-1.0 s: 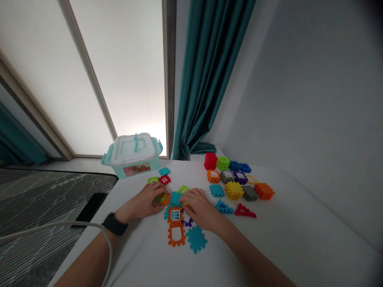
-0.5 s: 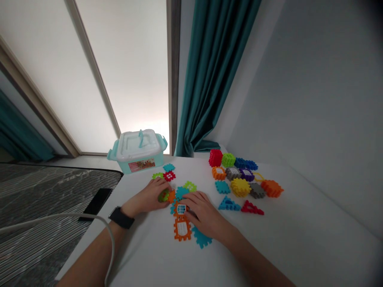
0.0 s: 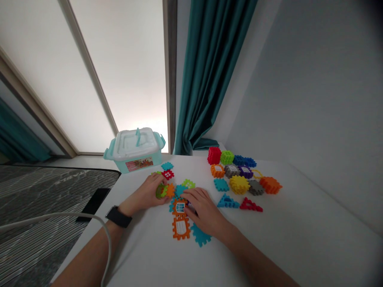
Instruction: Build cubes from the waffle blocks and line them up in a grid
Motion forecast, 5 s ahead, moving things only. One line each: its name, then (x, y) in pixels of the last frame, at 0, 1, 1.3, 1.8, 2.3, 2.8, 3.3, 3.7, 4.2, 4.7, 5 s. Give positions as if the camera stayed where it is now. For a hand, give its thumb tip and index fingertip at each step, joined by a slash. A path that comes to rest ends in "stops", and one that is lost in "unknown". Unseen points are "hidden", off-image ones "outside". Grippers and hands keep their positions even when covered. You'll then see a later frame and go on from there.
orange square waffle tile: (170, 191) (185, 197) (187, 193) (184, 192) (184, 193) (186, 197) (187, 188) (186, 188) (187, 194) (187, 193) (192, 191)
left hand: (166, 198)/(166, 188) (180, 206)/(177, 195) (175, 200)/(173, 189) (181, 202)/(181, 186) (181, 202)/(180, 187) (182, 206)/(183, 190) (180, 194)/(179, 188) (177, 190)/(179, 185) (176, 193)/(181, 188) (184, 204)/(182, 188) (189, 202)/(186, 188)
right hand: (186, 208)/(179, 199) (189, 204)/(184, 195) (194, 200)/(188, 189) (193, 199)/(187, 188) (193, 200)/(185, 186) (193, 206)/(187, 190) (190, 198)/(193, 186) (193, 197)/(194, 189) (192, 203)/(187, 190) (191, 203)/(187, 194) (197, 202)/(192, 195)

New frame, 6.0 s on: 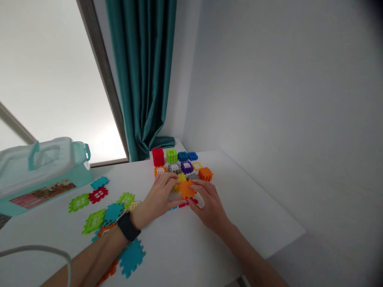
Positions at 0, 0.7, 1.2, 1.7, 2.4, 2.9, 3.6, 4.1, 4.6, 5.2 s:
orange square waffle tile: (187, 189) (206, 171) stops
left hand: (186, 201)/(181, 186) (189, 190)/(192, 184) (188, 189)/(191, 184) (188, 190)/(192, 185) (189, 191)/(192, 186) (188, 193)/(190, 188) (159, 198)/(162, 193) (102, 214)/(107, 210) (67, 212)/(74, 207) (73, 211)/(78, 204)
right hand: (190, 198)/(189, 188) (210, 175)/(209, 171) (209, 176)/(208, 169) (210, 177)/(207, 170) (211, 178)/(208, 171) (205, 184)/(199, 179) (180, 191)/(173, 189) (139, 205)/(130, 206) (109, 201)/(101, 201) (109, 187)/(98, 185)

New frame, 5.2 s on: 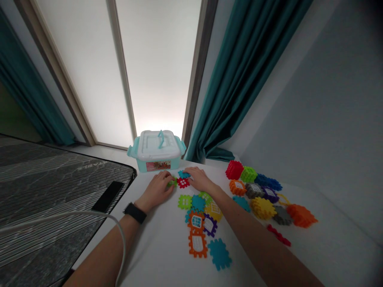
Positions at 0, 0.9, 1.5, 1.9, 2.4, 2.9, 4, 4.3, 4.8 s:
teal square waffle tile: (184, 175) (199, 185) (207, 210) (207, 212) (207, 210) stops
red window waffle tile: (183, 183) (184, 190) hidden hidden hidden hidden hidden hidden (187, 189)
left hand: (173, 186)/(175, 183) (181, 192)/(184, 185) (201, 220)/(202, 203) (203, 223)/(202, 206) (202, 219)/(202, 202) (201, 218)/(202, 201) (198, 212)/(200, 206) (195, 210)/(198, 206) (200, 211)/(201, 213)
right hand: (189, 179)/(183, 174) (202, 192)/(198, 182) (215, 226)/(207, 206) (214, 229)/(208, 207) (214, 223)/(211, 202) (214, 222)/(210, 202) (209, 221)/(214, 206) (212, 219)/(211, 202) (215, 217)/(212, 216)

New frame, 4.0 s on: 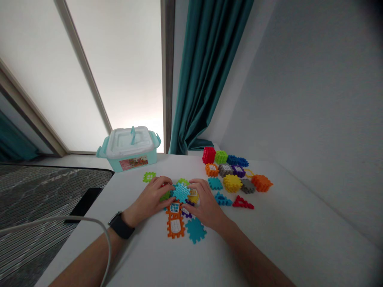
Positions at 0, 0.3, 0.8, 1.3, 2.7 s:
left hand: (174, 198)/(175, 192) (171, 196)/(173, 192) (174, 196)/(177, 198) (172, 186)/(171, 195) (174, 188)/(177, 192)
right hand: (184, 204)/(187, 189) (187, 201)/(184, 186) (188, 198)/(185, 198) (186, 198)/(187, 202) (192, 192)/(188, 193)

